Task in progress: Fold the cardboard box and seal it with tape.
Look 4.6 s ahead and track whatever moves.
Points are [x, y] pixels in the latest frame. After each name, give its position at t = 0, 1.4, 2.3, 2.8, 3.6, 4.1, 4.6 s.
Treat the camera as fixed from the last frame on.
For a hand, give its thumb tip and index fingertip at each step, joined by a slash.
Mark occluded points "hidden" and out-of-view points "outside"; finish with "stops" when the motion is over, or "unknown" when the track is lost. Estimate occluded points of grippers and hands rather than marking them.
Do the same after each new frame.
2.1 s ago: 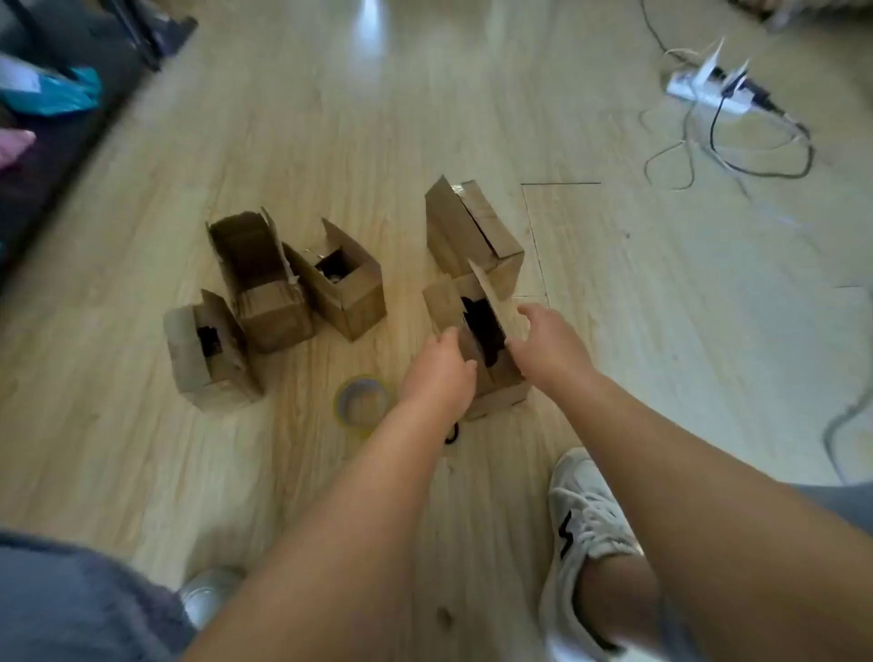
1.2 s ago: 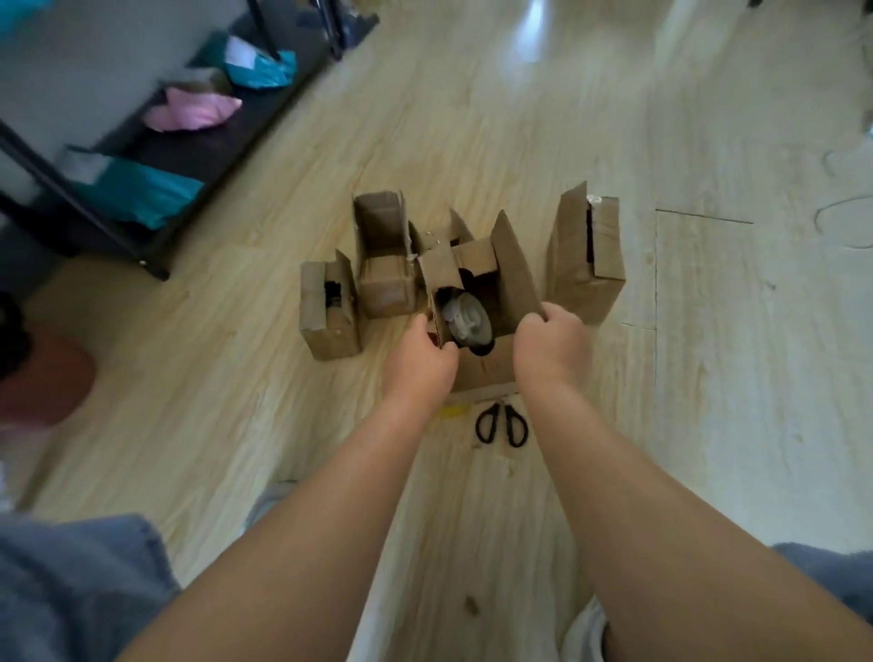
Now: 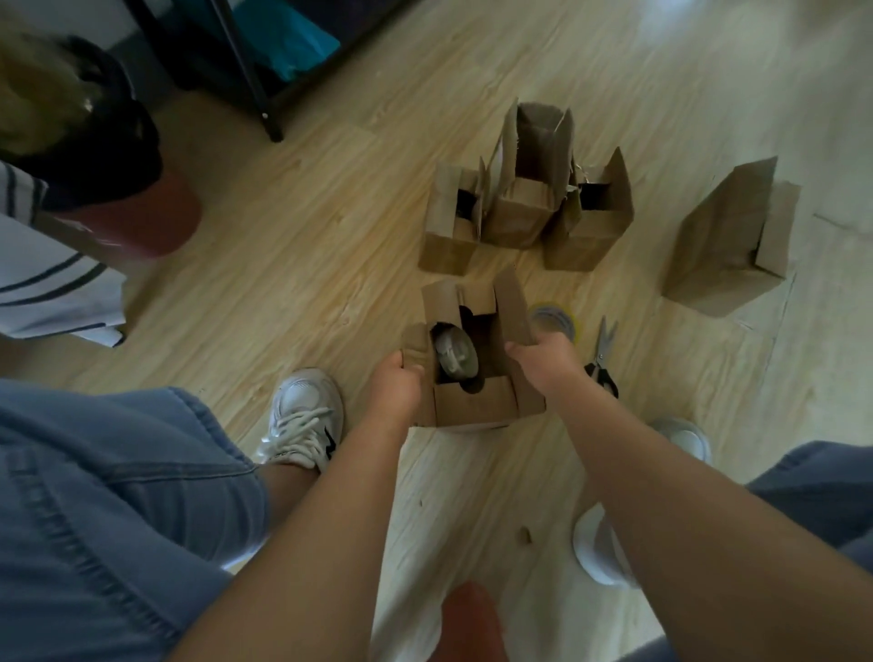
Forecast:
cardboard box with white label: [472, 355] [469, 347] [488, 335] [508, 339] [474, 355] [485, 356] [475, 340]
left hand: [415, 363]/[429, 366] [454, 355]/[459, 380] [457, 362]/[449, 363] [462, 378]/[448, 345] [427, 343]/[434, 356] [422, 342]/[428, 360] [426, 304]/[435, 308]
right hand: [510, 340]/[512, 354] [456, 418]/[498, 357] [527, 362]/[545, 325] [539, 389]/[534, 344] [519, 330]/[515, 321] [520, 342]/[519, 337] [505, 351]/[505, 346]

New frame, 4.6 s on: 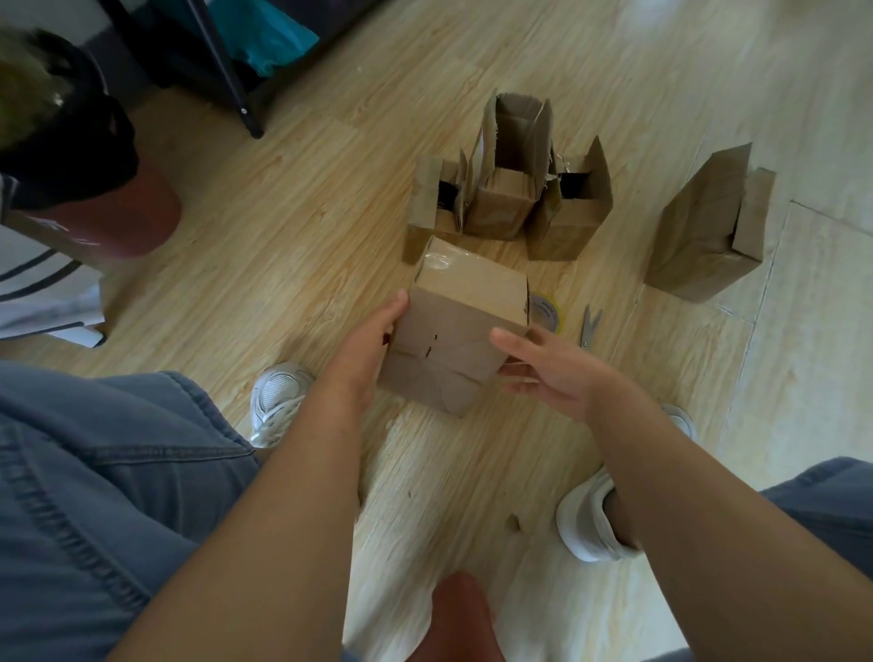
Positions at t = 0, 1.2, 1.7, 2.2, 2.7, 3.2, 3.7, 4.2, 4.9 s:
cardboard box with white label: [456, 328] [469, 342] [464, 346] [451, 339] [447, 323] [447, 322] [455, 318] [474, 368] [474, 368]
yellowish packing tape roll: [543, 313] [543, 313] [543, 313] [543, 313] [541, 300] [537, 297] [537, 307] [559, 310] [545, 359]
left hand: [406, 293]/[416, 297] [424, 344]/[411, 351] [440, 359]/[437, 341] [448, 356]/[419, 302] [451, 349]/[421, 310] [451, 347]/[420, 319] [455, 335]/[425, 294] [491, 263]/[469, 253] [458, 263]/[462, 269]
right hand: [484, 337]/[487, 333] [527, 324]/[513, 325] [485, 368]/[482, 327] [489, 369]/[481, 319] [542, 325]/[539, 312] [540, 354]/[526, 336] [552, 324]/[540, 323] [559, 303]/[550, 315] [504, 301]/[506, 326]

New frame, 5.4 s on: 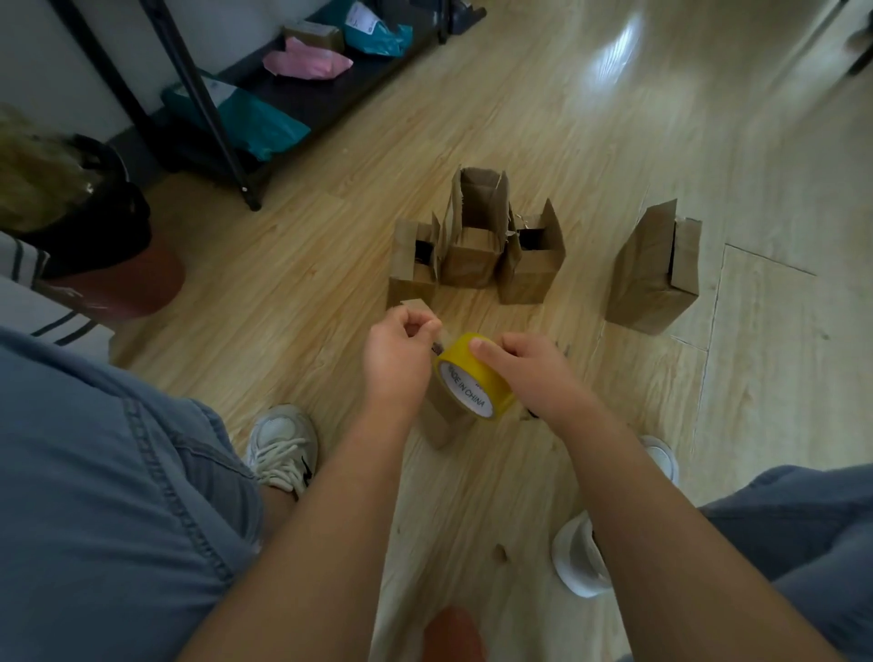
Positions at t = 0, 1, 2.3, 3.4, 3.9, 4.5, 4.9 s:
cardboard box with white label: [439, 396] [439, 396] [411, 366] [414, 370] [419, 374] [428, 370] [433, 369]
yellowish packing tape roll: [475, 375] [502, 397] [437, 367] [436, 363] [441, 368] [478, 399] [490, 414]
left hand: [430, 318]/[433, 323] [404, 284]/[405, 282] [367, 312]/[367, 309] [379, 312]/[364, 314] [391, 317]/[392, 322] stops
right hand: [473, 339]/[510, 366] [475, 351]/[515, 381] [437, 340]/[459, 370] [435, 344]/[453, 370] [429, 336]/[449, 371] [453, 367]/[479, 403] [475, 383]/[498, 416]

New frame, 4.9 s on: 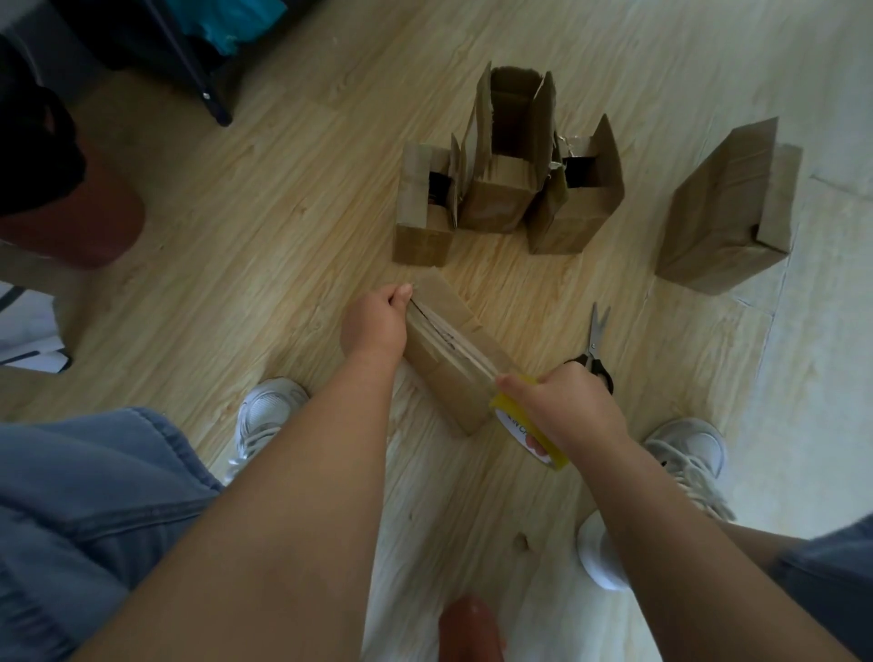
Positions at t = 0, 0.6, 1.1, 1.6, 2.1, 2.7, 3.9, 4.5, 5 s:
cardboard box with white label: [453, 351] [460, 353] [451, 331] [445, 329] [443, 332] [436, 324] [439, 310] [424, 305] [453, 350]
yellowish packing tape roll: [529, 424] [526, 443] [516, 422] [508, 417] [509, 414] [509, 418] [511, 414] [516, 386] [544, 361]
left hand: [400, 280]/[405, 288] [400, 281]/[404, 293] [430, 313]/[408, 274] [437, 315]/[416, 278] [416, 287]/[388, 250] [450, 351]/[449, 309] [450, 390]/[511, 317] [439, 379]/[488, 298] [471, 397]/[478, 279]
right hand: [506, 375]/[537, 423] [498, 389]/[530, 445] [487, 369]/[517, 409] [482, 367]/[514, 410] [485, 366]/[520, 412] [481, 366]/[515, 404] [506, 379]/[503, 401] [498, 371]/[506, 391] [525, 325]/[533, 348]

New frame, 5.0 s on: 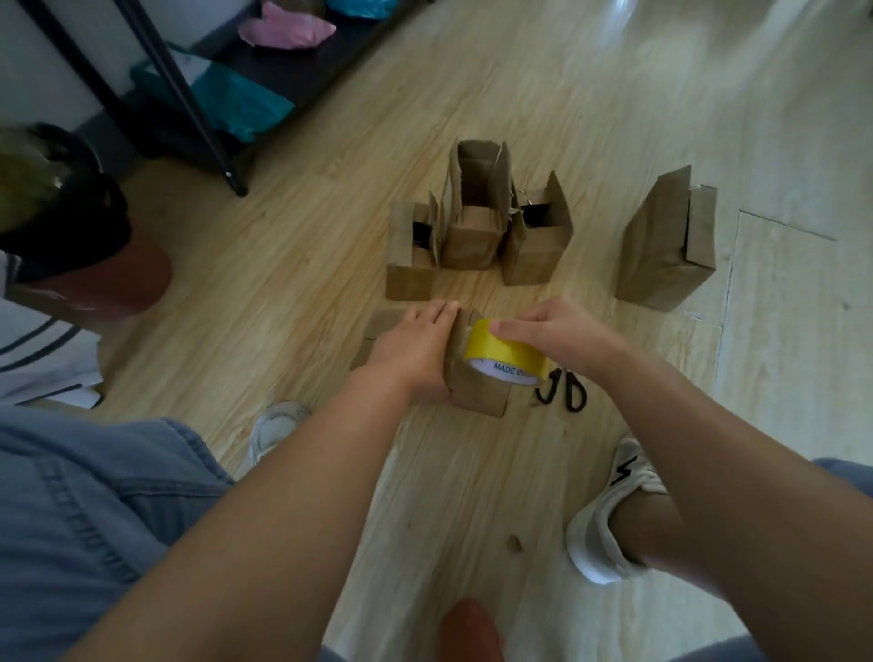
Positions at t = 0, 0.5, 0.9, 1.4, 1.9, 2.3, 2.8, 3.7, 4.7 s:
cardboard box with white label: [436, 358] [440, 355] [455, 361] [453, 359] [454, 358] [442, 356] [412, 358] [398, 351] [470, 387]
yellowish packing tape roll: [506, 352] [544, 381] [551, 369] [565, 373] [545, 371] [523, 371] [480, 363] [484, 368] [486, 346]
left hand: [453, 395]/[453, 297] [426, 397]/[439, 301] [427, 400]/[430, 299] [417, 400]/[422, 300] [450, 395]/[426, 300] [423, 330]/[429, 272] [421, 343]/[398, 296] [434, 395]/[447, 299] [442, 406]/[436, 304]
right hand: [487, 322]/[498, 344] [497, 347]/[561, 365] [525, 348]/[570, 370] [532, 348]/[582, 359] [512, 348]/[546, 356] [499, 344]/[527, 348] [462, 337]/[485, 350] [465, 338]/[485, 360] [454, 326]/[498, 342]

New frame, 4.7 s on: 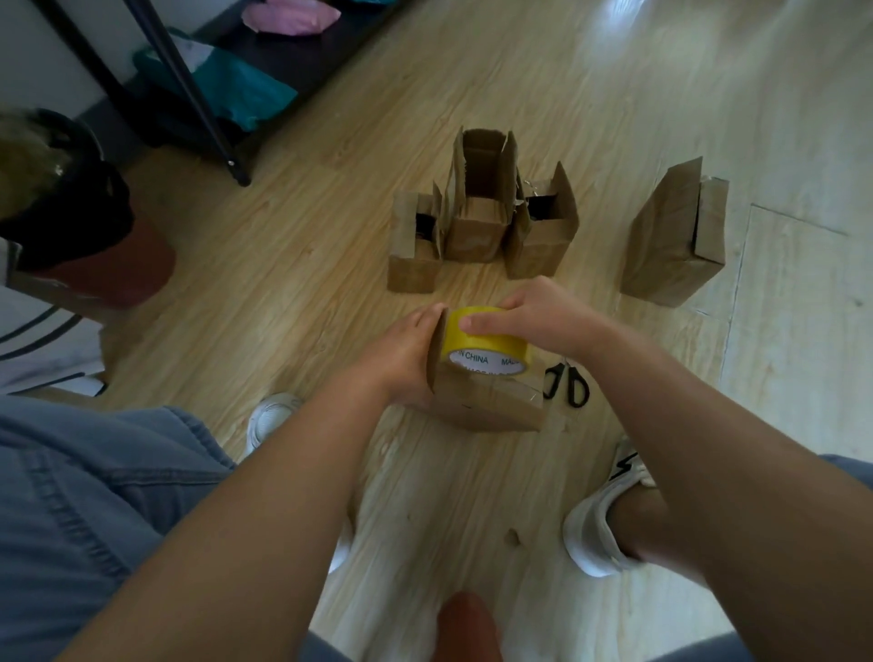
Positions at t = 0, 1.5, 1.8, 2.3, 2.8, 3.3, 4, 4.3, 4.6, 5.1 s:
cardboard box with white label: [471, 382] [436, 379] [445, 380] [450, 377] [449, 376] [455, 373] [438, 366] [433, 361] [431, 356] [420, 355]
yellowish packing tape roll: [487, 341] [476, 361] [503, 373] [530, 376] [537, 381] [528, 386] [518, 387] [510, 391] [509, 390] [516, 387]
left hand: [443, 401]/[438, 298] [382, 394]/[399, 314] [387, 395]/[406, 317] [386, 396]/[404, 317] [385, 393]/[404, 317] [385, 378]/[403, 309] [438, 392]/[436, 330] [441, 408]/[464, 350] [454, 396]/[468, 342] [443, 393]/[474, 318]
right hand: [455, 321]/[499, 337] [445, 352]/[497, 359] [463, 343]/[514, 364] [484, 356]/[540, 363] [503, 357]/[542, 378] [502, 361]/[539, 383] [497, 362]/[532, 391] [492, 363]/[526, 391] [488, 363]/[521, 389] [493, 402]/[515, 393]

